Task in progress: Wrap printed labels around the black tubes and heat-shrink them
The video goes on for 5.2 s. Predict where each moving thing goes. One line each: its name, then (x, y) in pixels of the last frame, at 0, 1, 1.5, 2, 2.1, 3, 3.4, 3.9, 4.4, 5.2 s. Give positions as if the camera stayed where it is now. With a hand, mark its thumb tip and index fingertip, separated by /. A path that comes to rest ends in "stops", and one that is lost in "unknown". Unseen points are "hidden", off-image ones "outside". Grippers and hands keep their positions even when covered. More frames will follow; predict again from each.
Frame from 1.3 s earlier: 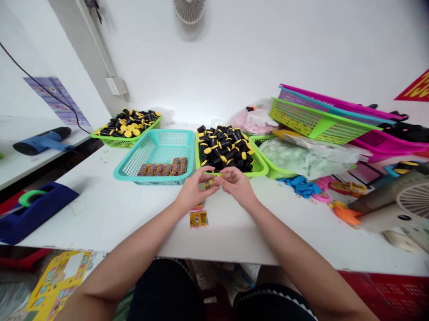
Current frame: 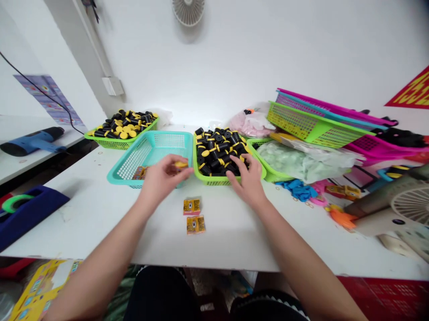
black tube with yellow cap and printed label: (180, 165) (172, 160) (174, 164) stops
black tube with yellow cap: hidden (248, 161) (243, 162) (236, 165) (236, 166) (224, 179) (219, 178) (217, 193) (198, 183) (205, 190)
yellow printed label sleeve: hidden hidden hidden hidden (196, 208) (213, 187) (206, 185) (210, 195) (196, 185) (204, 192)
small stack of yellow printed labels: (196, 225) (196, 225) (192, 247) (199, 221) stops
left hand: (193, 171)/(187, 165) (176, 156)/(176, 149) (182, 273)/(198, 257) (195, 230)/(198, 234) (200, 218)/(203, 214) (207, 188)/(214, 178) (213, 188)/(214, 175) (219, 202)/(211, 173) (211, 184)/(190, 163) (216, 194)/(205, 174)
right hand: (226, 175)/(230, 158) (244, 165)/(247, 154) (238, 171)/(233, 166) (234, 175)/(229, 172) (232, 176)/(229, 169) (231, 170)/(217, 172) (220, 181)/(216, 167) (214, 183)/(223, 189) (207, 198)/(205, 178) (207, 200)/(202, 187)

